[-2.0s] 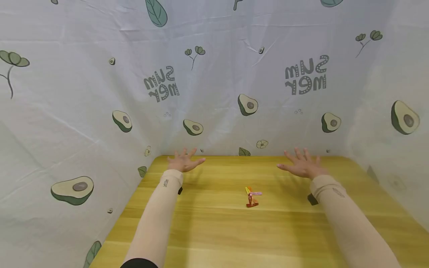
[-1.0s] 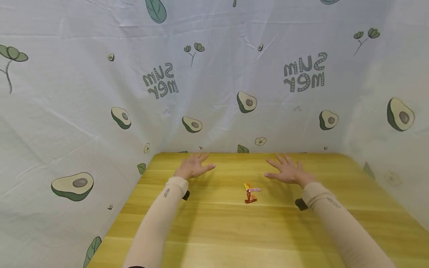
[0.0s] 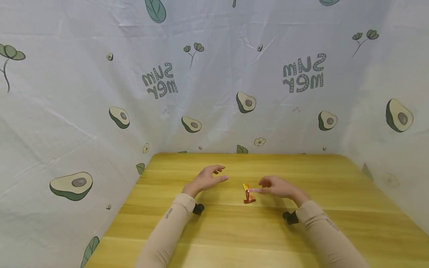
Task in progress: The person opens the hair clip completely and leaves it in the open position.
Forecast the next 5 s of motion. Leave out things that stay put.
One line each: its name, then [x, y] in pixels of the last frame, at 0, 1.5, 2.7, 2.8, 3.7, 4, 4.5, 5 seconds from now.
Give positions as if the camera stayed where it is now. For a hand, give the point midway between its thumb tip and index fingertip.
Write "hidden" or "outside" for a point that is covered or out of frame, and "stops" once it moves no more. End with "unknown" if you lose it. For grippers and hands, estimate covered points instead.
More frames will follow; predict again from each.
dark red hair clip: [249, 201] [249, 201] [249, 200] [249, 200] [245, 197] [243, 195] [242, 192] [241, 192]
left hand: [235, 173] [252, 200] [252, 203] [252, 203] [248, 201] [247, 198] stops
right hand: [266, 190] [264, 202] [265, 203] [265, 203] [259, 200] [257, 198] [256, 196] [254, 196]

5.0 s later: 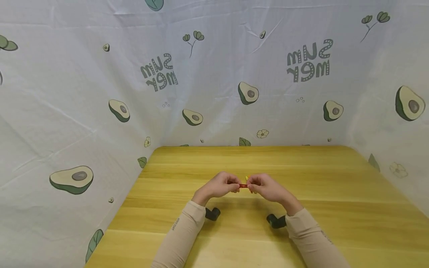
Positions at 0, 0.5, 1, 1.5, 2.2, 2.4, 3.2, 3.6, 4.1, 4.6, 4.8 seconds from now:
dark red hair clip: [243, 186] [242, 185] [243, 186] [242, 187] [242, 191] [242, 193] [241, 197] [241, 199] [241, 202] stops
left hand: [248, 189] [247, 188] [248, 188] [246, 190] [246, 194] [246, 196] [245, 200] [244, 203] [243, 204] [244, 200] [246, 196]
right hand: [256, 190] [255, 189] [255, 189] [253, 190] [254, 195] [254, 196] [254, 200] [254, 202] [254, 203] [260, 195] [262, 192]

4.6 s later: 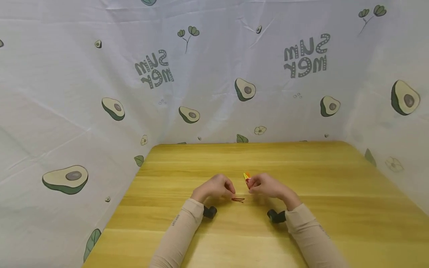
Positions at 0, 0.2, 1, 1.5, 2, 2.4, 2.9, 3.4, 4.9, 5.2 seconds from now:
pink hair clip: [254, 179] [254, 179] [254, 179] [254, 180] [254, 181] [254, 181] [255, 181] [253, 181] [242, 188] [241, 188]
left hand: [242, 197] [244, 193] [256, 179] [258, 181] [259, 182] [259, 182] [259, 182] [257, 181] [249, 189] [246, 190]
right hand: [257, 191] [259, 189] [268, 179] [268, 182] [268, 182] [268, 182] [268, 183] [266, 183] [256, 190] [254, 190]

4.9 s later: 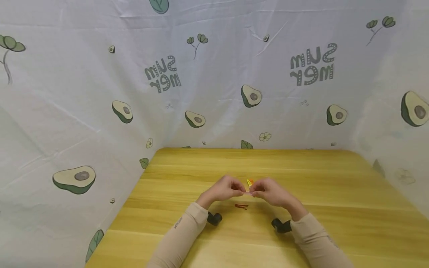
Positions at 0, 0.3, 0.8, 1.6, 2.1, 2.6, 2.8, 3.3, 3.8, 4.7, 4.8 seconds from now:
pink hair clip: [247, 194] [245, 194] [245, 193] [245, 195] [244, 197] [243, 204] [242, 205] [242, 211] [243, 214] [242, 218] [242, 218]
left hand: [253, 195] [251, 195] [250, 195] [250, 196] [250, 199] [248, 207] [247, 210] [247, 214] [246, 218] [244, 222] [243, 222]
right hand: [260, 195] [258, 196] [257, 196] [258, 198] [257, 200] [257, 207] [256, 209] [257, 213] [258, 218] [256, 222] [256, 222]

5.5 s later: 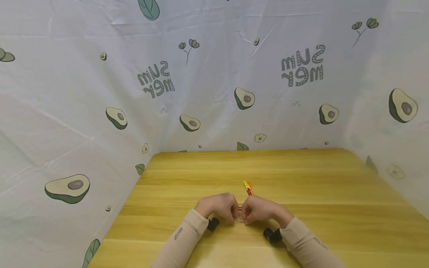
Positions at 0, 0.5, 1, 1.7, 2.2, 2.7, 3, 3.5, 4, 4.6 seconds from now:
left hand: [241, 224] [241, 225] [242, 214] [249, 193] [254, 190] [256, 193] stops
right hand: [254, 225] [254, 224] [258, 211] [263, 200] stops

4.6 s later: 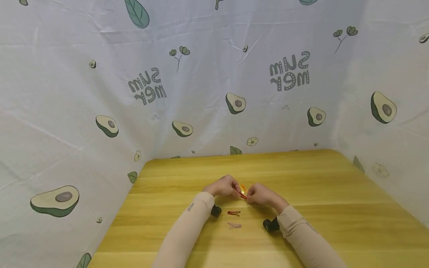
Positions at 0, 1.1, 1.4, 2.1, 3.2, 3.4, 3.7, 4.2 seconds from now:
red hair clip: [243, 197] [242, 194] [242, 197] [239, 202] [237, 202] [237, 203] [235, 200] [234, 199]
left hand: [247, 197] [247, 197] [246, 200] [244, 205] [241, 206] [241, 207] [240, 204] [239, 202]
right hand: [256, 204] [254, 199] [254, 201] [252, 205] [249, 205] [250, 206] [248, 204] [245, 201]

